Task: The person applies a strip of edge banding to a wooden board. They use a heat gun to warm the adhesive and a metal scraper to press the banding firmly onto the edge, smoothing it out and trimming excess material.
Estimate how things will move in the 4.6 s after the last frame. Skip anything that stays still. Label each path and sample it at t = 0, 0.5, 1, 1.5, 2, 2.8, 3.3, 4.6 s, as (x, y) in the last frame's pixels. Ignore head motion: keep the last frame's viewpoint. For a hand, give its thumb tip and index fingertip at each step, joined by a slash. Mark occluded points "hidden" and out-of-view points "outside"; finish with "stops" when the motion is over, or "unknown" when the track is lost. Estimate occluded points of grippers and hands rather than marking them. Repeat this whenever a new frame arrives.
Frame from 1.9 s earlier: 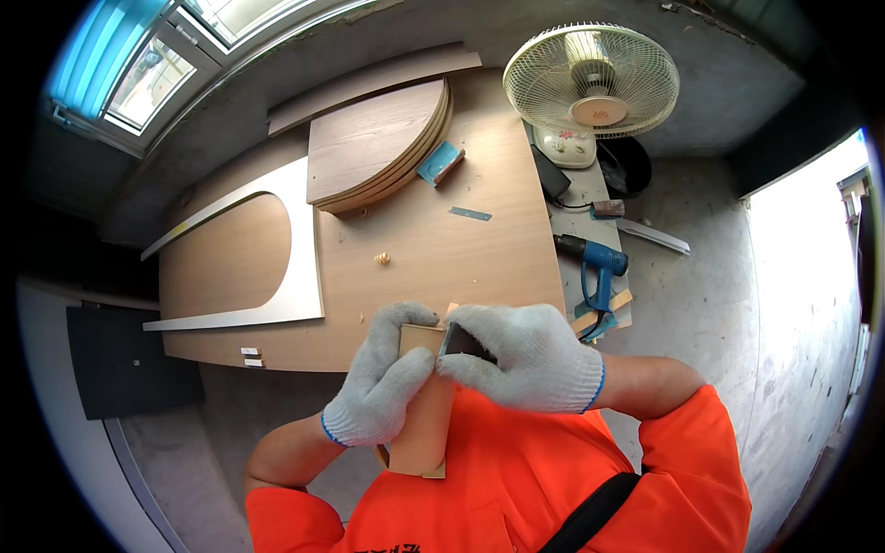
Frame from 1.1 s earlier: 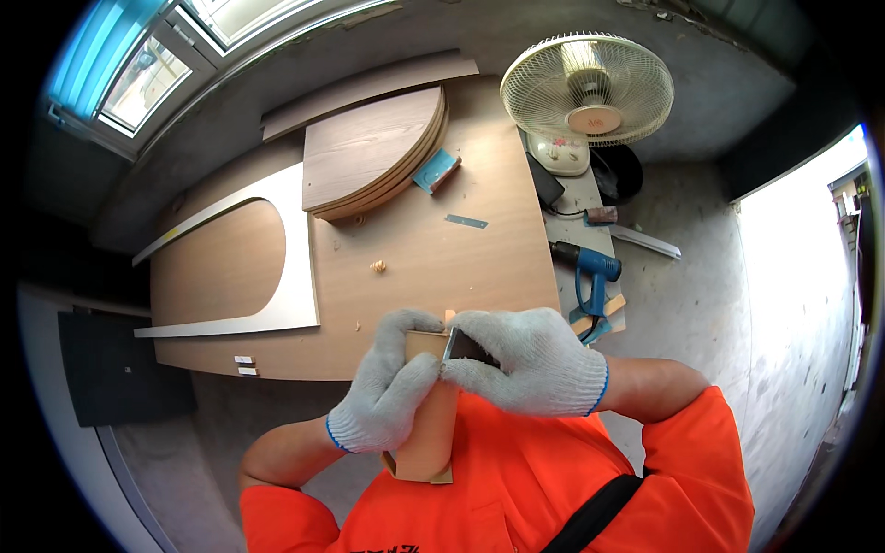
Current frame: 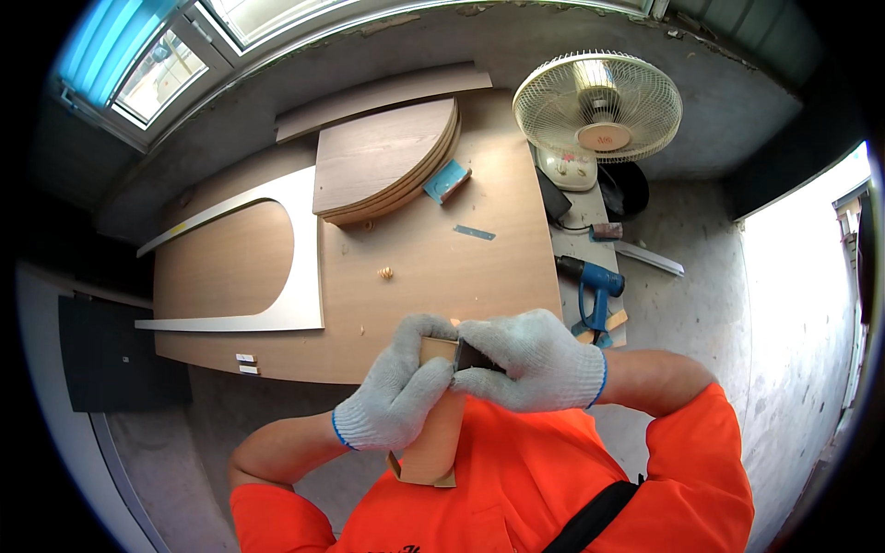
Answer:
curved veneered wooden board: (438, 420) (443, 421) (451, 421) (452, 420) (461, 424) (458, 448) (463, 447) (411, 409)
slotted metal scraper blade: (476, 357) (478, 355) (484, 357) (494, 354) (499, 356) (500, 355) (492, 358) (493, 329)
left hand: (437, 368)/(447, 337) (437, 371)/(452, 342) (450, 365)/(456, 330) (451, 363)/(466, 351) (468, 371)/(473, 359) (498, 385)/(485, 360) (501, 388)/(487, 362) (429, 371)/(425, 345)
right hand: (456, 383)/(471, 353) (456, 383)/(470, 357) (469, 382)/(483, 353) (475, 376)/(490, 358) (479, 379)/(500, 354) (485, 381)/(502, 355) (492, 383)/(502, 355) (461, 358)/(470, 322)

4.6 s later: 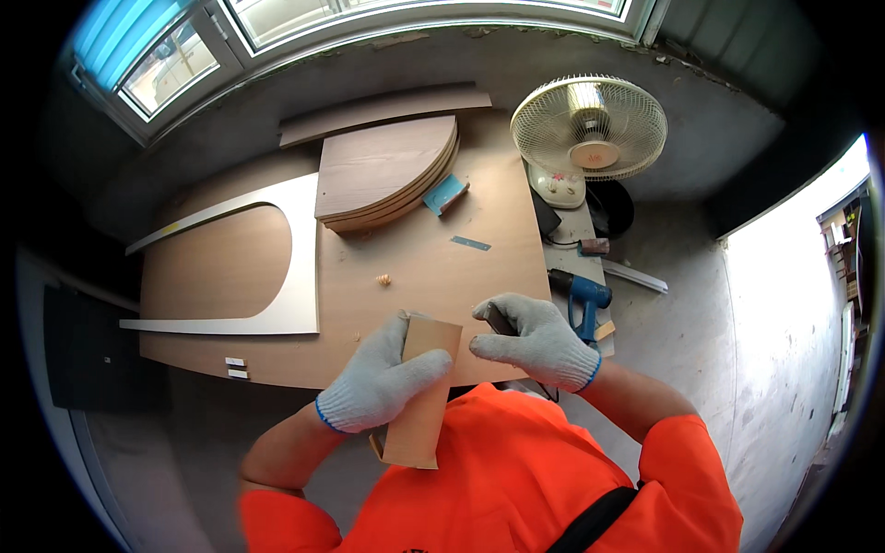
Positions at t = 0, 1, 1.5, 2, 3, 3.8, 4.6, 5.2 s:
curved veneered wooden board: (423, 397) (437, 408) (442, 410) (435, 412) (383, 388) (377, 395) (382, 309) (403, 342)
slotted metal scraper blade: (499, 322) (471, 340) (470, 340) (485, 339) (438, 328) (418, 326) (475, 311) (517, 298)
left hand: (444, 356)/(436, 336) (465, 359)/(450, 336) (472, 358)/(455, 336) (471, 371)/(459, 347) (381, 352)/(384, 322) (357, 353)/(362, 323) (353, 298)/(348, 288) (385, 309)/(384, 311)
right hand: (471, 349)/(476, 318) (465, 361)/(473, 339) (469, 365)/(477, 341) (470, 360)/(477, 334) (414, 346)/(418, 313) (388, 353)/(381, 317) (449, 294)/(464, 277) (602, 323)/(622, 320)

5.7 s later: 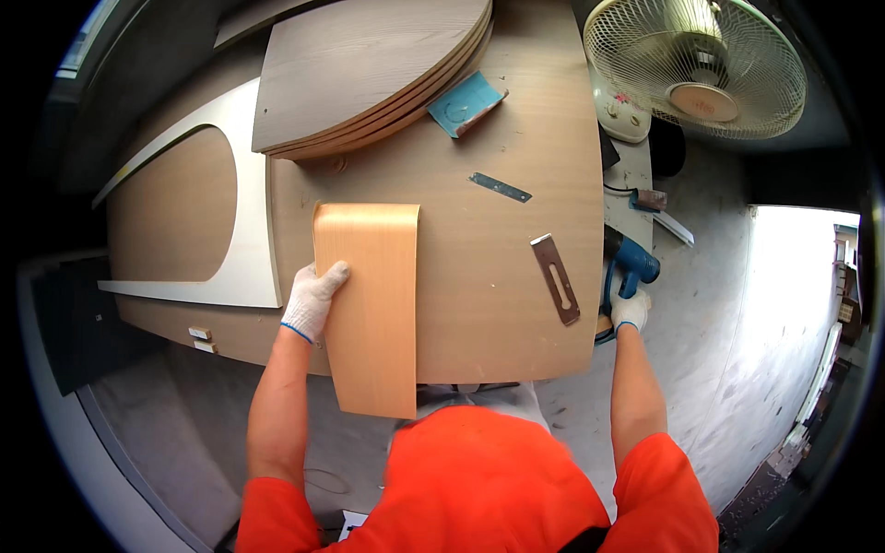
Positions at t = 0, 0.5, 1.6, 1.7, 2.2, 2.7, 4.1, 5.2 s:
blue heat gun: (631, 257) (677, 266) (539, 189) (537, 187) (535, 183) (532, 188) stops
left hand: (345, 264)/(348, 262) (345, 261)/(352, 260) (341, 248)/(350, 254) stops
right hand: (615, 295)/(629, 293) (644, 317)/(661, 300) (559, 231)/(573, 223) stops

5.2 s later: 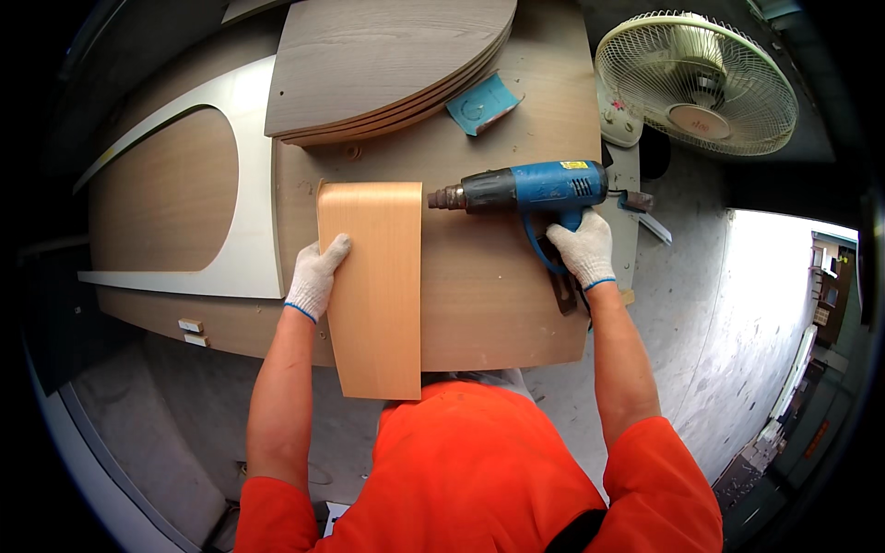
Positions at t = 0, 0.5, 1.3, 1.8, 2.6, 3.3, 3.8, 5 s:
curved veneered wooden board: (373, 288) (373, 287) (374, 287) (374, 287) (373, 287) (365, 284) (394, 290) (409, 289)
slotted metal scraper blade: (561, 282) (561, 282) (561, 282) (561, 282) (561, 282) (561, 282) (554, 268) (445, 235)
blue heat gun: (534, 187) (536, 186) (532, 188) (530, 187) (532, 186) (630, 265) (613, 264) (613, 264)
left hand: (345, 235)/(351, 240) (344, 235)/(350, 240) (344, 235)/(351, 240) (344, 236)/(351, 240) (344, 236)/(351, 240) (333, 235)/(340, 236) (359, 246)/(365, 247) (387, 271)/(377, 252)
right hand: (554, 225)/(568, 224) (554, 227)/(568, 227) (553, 226)/(568, 225) (553, 226)/(568, 225) (553, 226)/(567, 224) (614, 287)/(612, 295) (545, 280)/(559, 269) (447, 256)/(460, 221)

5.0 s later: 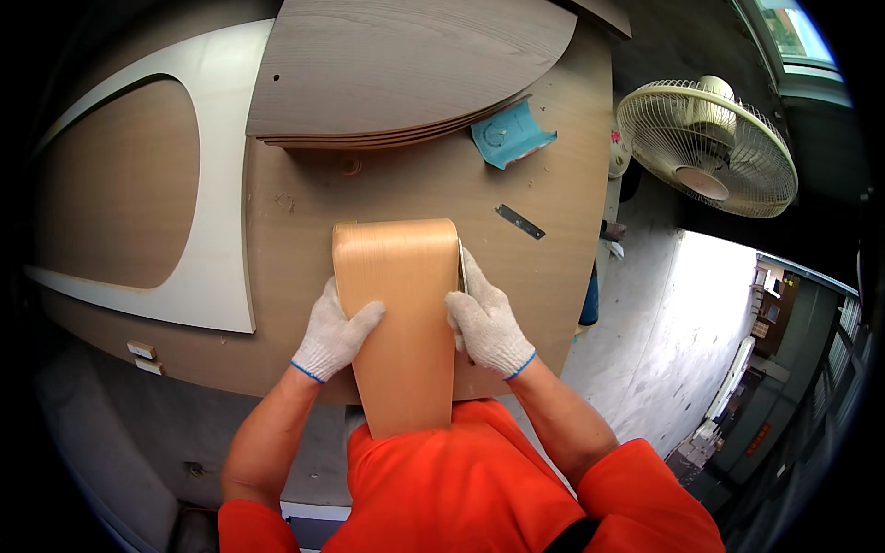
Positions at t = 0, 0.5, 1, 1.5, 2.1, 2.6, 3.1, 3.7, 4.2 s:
curved veneered wooden board: (400, 324) (399, 324) (396, 324) (395, 322) (397, 324) (398, 324) (399, 324) (431, 339) (470, 374)
slotted metal scraper blade: (463, 283) (460, 327) (458, 339) (457, 305) (458, 276) (459, 294) (454, 285) (556, 299) (621, 384)
left hand: (378, 305)/(360, 278) (378, 302)/(358, 278) (372, 298)/(360, 275) (372, 300)/(361, 274) (375, 301)/(362, 275) (375, 299)/(361, 277) (375, 300)/(363, 276) (395, 336)/(384, 284) (434, 367)/(424, 312)
right hand: (453, 298)/(459, 253) (447, 339)/(462, 294) (443, 346)/(472, 309) (441, 313)/(470, 276) (445, 287)/(470, 249) (442, 302)/(471, 263) (442, 292)/(466, 266) (532, 271)/(496, 253) (571, 322)/(548, 327)

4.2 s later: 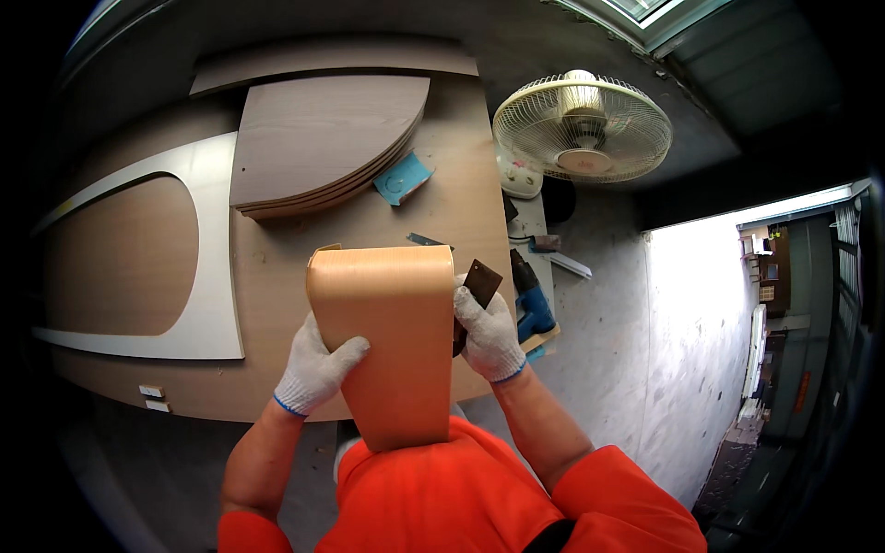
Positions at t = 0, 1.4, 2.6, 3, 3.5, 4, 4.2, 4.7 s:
curved veneered wooden board: (390, 343) (385, 400) (353, 470) (361, 469) (366, 440) (341, 421) (340, 376) (397, 367)
slotted metal scraper blade: (474, 297) (423, 316) (379, 435) (400, 431) (455, 321) (470, 336) stops
left hand: (363, 342)/(353, 307) (305, 412)/(336, 360) (373, 456)/(355, 407) (373, 464)/(352, 407) (341, 446)/(323, 392) (320, 425)/(282, 366) (332, 384)/(269, 311) (384, 390)/(320, 293)
right hand: (453, 284)/(440, 295) (392, 332)/(382, 336) (370, 421)/(343, 400) (385, 422)/(361, 410) (447, 326)/(449, 309) (539, 318)/(559, 320) (528, 326)/(528, 327) (525, 316)/(528, 318)

